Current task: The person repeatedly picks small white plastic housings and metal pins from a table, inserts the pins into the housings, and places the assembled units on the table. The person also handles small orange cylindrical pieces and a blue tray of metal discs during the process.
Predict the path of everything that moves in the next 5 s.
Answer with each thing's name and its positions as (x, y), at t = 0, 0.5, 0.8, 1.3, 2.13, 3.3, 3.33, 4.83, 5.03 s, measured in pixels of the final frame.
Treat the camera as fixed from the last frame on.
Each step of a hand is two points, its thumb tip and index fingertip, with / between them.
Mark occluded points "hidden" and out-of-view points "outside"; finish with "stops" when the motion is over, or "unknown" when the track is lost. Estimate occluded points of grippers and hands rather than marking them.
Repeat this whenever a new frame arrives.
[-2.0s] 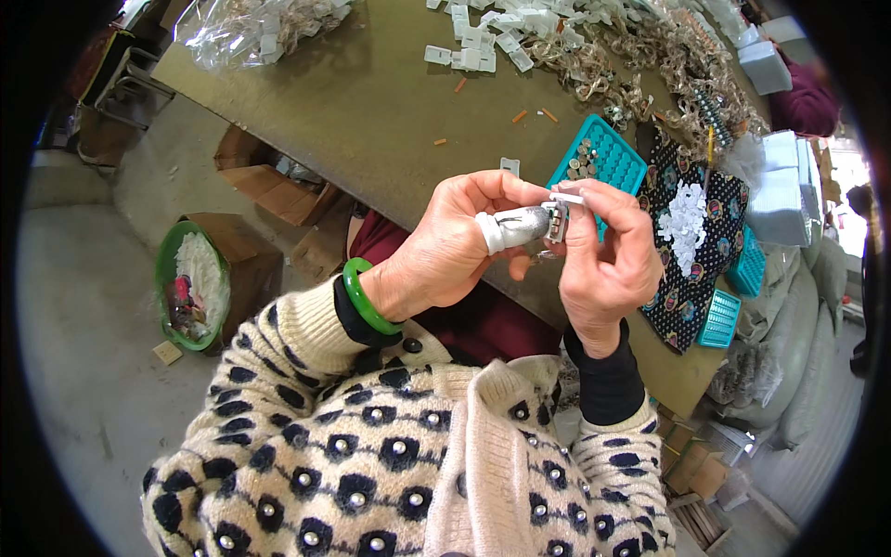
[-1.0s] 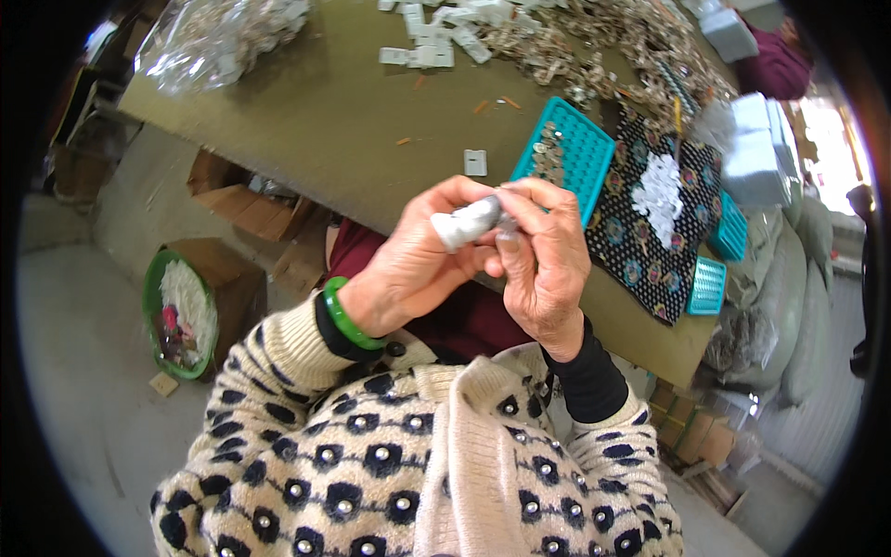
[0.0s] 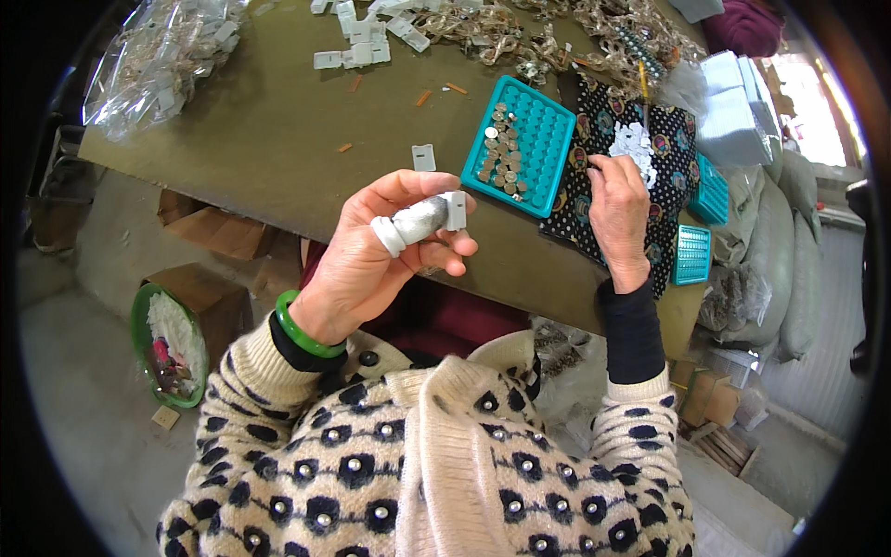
white hinged plastic housing: (454, 210) (473, 219) (473, 221) (460, 218) (426, 187) (435, 195) (435, 196) hidden (414, 237)
coiled light wire with metal contact: (458, 237) (461, 244) (463, 249) (447, 247) (425, 246) (434, 249) (427, 250) hidden hidden
coiled light wire with metal contact: hidden hidden hidden hidden hidden (529, 25) (527, 27) (459, 189) (467, 195)
small white plastic tab: hidden (521, 212) (493, 212) (476, 215) hidden hidden hidden hidden hidden
left hand: (424, 203)/(450, 180) (447, 211)/(470, 188) (444, 211)/(469, 194) (430, 211)/(453, 188) (420, 170)/(430, 157) (431, 180)/(442, 168) (428, 178)/(440, 166) (423, 173)/(436, 176) (433, 185)/(436, 198)
right hand: (592, 172)/(594, 162) (527, 217)/(534, 209) (496, 215)/(503, 207) (479, 217)/(488, 208) (517, 52)/(502, 44) (524, 31)/(520, 26) (522, 30)/(518, 26) (469, 199)/(469, 192) (475, 202)/(478, 197)

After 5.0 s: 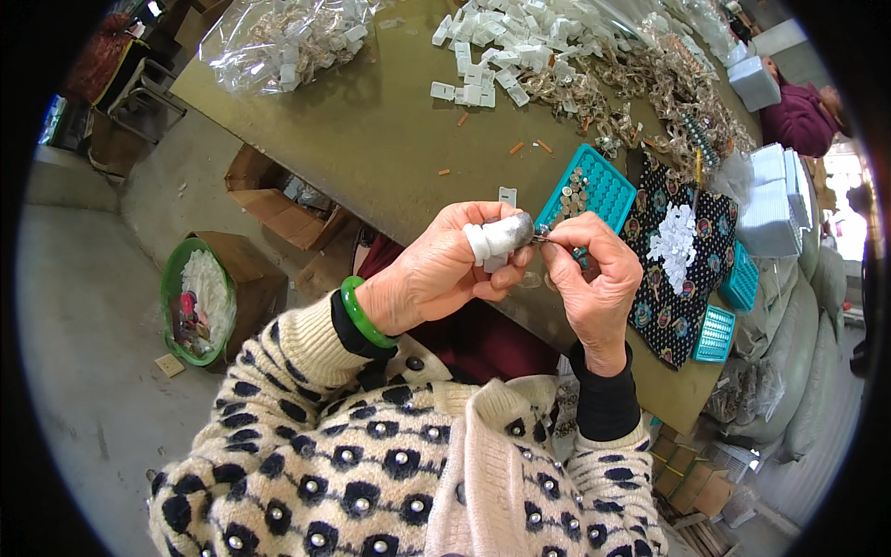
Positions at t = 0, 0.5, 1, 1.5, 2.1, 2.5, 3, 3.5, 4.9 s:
white hinged plastic housing: (494, 260) (489, 267) hidden hidden hidden hidden hidden (446, 194) (468, 206)
white hinged plastic housing: (452, 93) (452, 93) hidden hidden (511, 135) (507, 143) (491, 148) (475, 144) (510, 189)
coiled light wire with metal contact: (543, 237) (544, 264) (543, 237) (530, 243) (528, 166) (516, 166) (507, 158) (525, 167) (527, 235)
left hand: (520, 221)/(519, 233) (507, 222)/(518, 241) (493, 125)/(486, 123) (472, 94)/(472, 76) (501, 143)/(518, 133) (497, 162)/(504, 141) (478, 162)/(482, 141) (448, 156)/(474, 139) (506, 217)/(503, 193)
right hand: (546, 245)/(551, 241) (554, 258)/(554, 253) (540, 229)/(545, 220) (532, 236)/(535, 230) (528, 163)/(531, 154) (519, 163)/(520, 156) (514, 158)/(516, 152) (531, 171)/(535, 164) (531, 232)/(522, 225)

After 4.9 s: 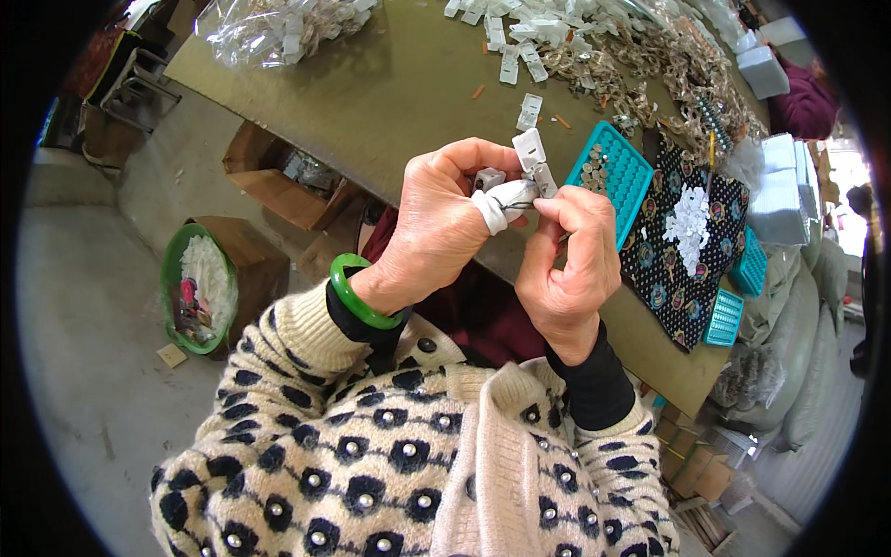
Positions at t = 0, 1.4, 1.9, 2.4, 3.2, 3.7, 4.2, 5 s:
white hinged plastic housing: (489, 180) hidden (501, 216) (482, 191) (498, 192) (496, 192) (514, 210) hidden
white hinged plastic housing: (535, 163) (520, 154) (556, 205) (524, 187) (545, 187) (545, 182) (567, 205) (564, 184)
coiled light wire with metal contact: (551, 212) (540, 218) (517, 239) (495, 260) (501, 252) (520, 251) (543, 271) (553, 253)
small metal button cell: hidden hidden hidden hidden (604, 159) (573, 193) (574, 211) (566, 199)
left hand: (530, 192)/(525, 167) (510, 170)/(522, 149) (544, 225)/(546, 199) (519, 198)/(521, 187) (534, 197)/(539, 180) (536, 206)/(537, 179) (554, 226)/(557, 202) (546, 189)/(555, 178)
right hand: (554, 208)/(548, 200) (551, 197)/(549, 174) (547, 216)/(544, 193) (611, 159)/(612, 156) (609, 157)/(609, 151) (581, 200)/(587, 189) (583, 233)/(585, 207) (603, 171)/(605, 162)

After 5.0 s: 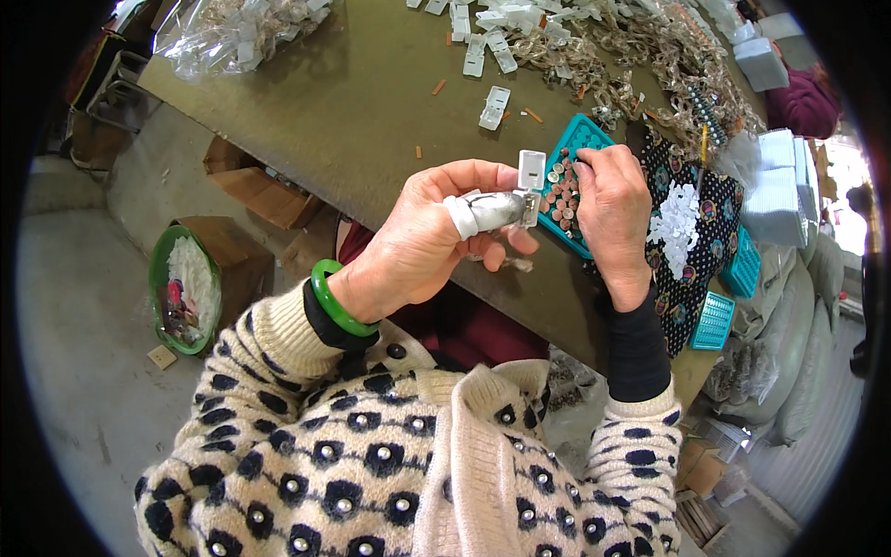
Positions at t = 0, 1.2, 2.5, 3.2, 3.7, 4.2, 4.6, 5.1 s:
white hinged plastic housing: hidden (454, 197) (470, 218) hidden hidden (488, 227) (488, 226) hidden
white hinged plastic housing: (530, 188) (524, 189) (529, 227) (518, 238) (521, 240) (532, 240) (532, 241) (525, 247)
coiled light wire with metal contact: (517, 263) (499, 263) (512, 293) (473, 303) (469, 293) (538, 275) (531, 266) (504, 273)
small metal button cell: (575, 159) (523, 206) (529, 236) hidden hidden hidden hidden hidden
left hand: (508, 195)/(522, 181) (494, 202)/(512, 184) (502, 215)/(514, 208) (500, 216)/(498, 233) (497, 216)/(497, 229) (510, 223)/(520, 215) (515, 232)/(536, 212) (504, 232)/(531, 219)
right hand: (582, 168)/(584, 158) (527, 207)/(537, 193) (535, 222)/(547, 208) (496, 239)/(517, 216) (501, 241)/(525, 222) (614, 241)/(624, 221) (624, 234)/(625, 228) (552, 246)/(560, 242)

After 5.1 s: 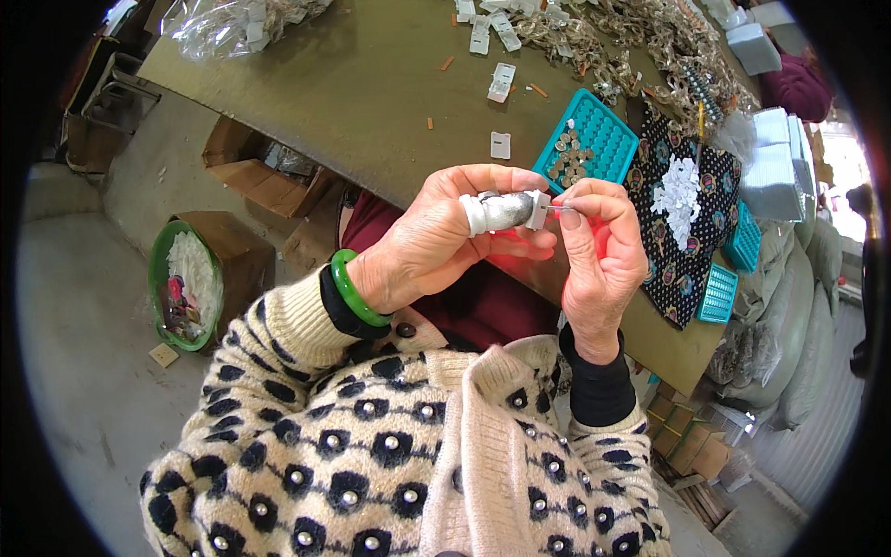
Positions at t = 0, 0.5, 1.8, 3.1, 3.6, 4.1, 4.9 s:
white hinged plastic housing: (501, 82) (501, 82) (501, 82) (539, 144) (498, 144) (491, 149) (484, 119)
coiled light wire with metal contact: hidden hidden hidden hidden hidden (601, 13) (514, 133)
left hand: (517, 194)/(541, 184) (507, 190)/(529, 173) (448, 72)/(453, 62) (530, 152)/(540, 129) (484, 159)/(486, 127) (478, 154)/(475, 124) (481, 142)/(464, 102)
right hand: (563, 211)/(571, 205) (550, 202)/(559, 198) (576, 225)/(583, 223) (543, 134)/(547, 122) (559, 9)/(568, 10) (613, 6)/(606, 4) (516, 144)/(504, 98)

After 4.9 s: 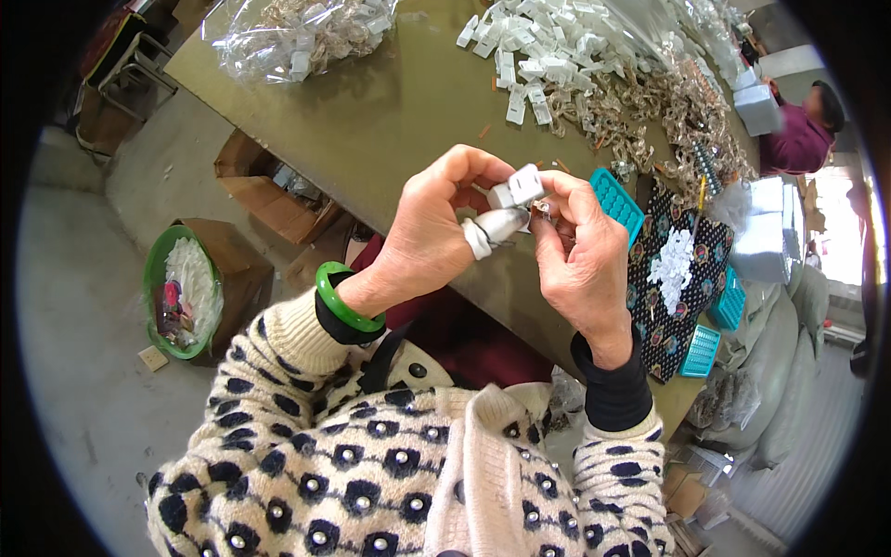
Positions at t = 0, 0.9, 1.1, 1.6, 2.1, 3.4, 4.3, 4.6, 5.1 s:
white hinged plastic housing: (515, 189) (529, 212) (536, 215) (535, 219) (531, 219) (543, 229) (516, 219) (506, 213) (505, 218)
coiled light wire with metal contact: (543, 210) (555, 246) (556, 254) (548, 257) (549, 247) (565, 298) (556, 291) (540, 284) (534, 284)
left hand: (515, 217)/(504, 177) (538, 236)/(519, 205) (541, 240)/(526, 214) (527, 232)/(531, 222) (514, 233)/(530, 208) (536, 242)/(535, 218) (518, 237)/(505, 209) (508, 230)/(497, 204) (495, 220)/(502, 221)
right hand: (542, 219)/(540, 177) (558, 256)/(563, 255) (556, 263)/(562, 264) (552, 262)/(561, 255) (559, 256)/(563, 249) (557, 263)/(561, 257) (533, 252)/(544, 252) (526, 251)/(536, 250) (523, 253)/(532, 254)

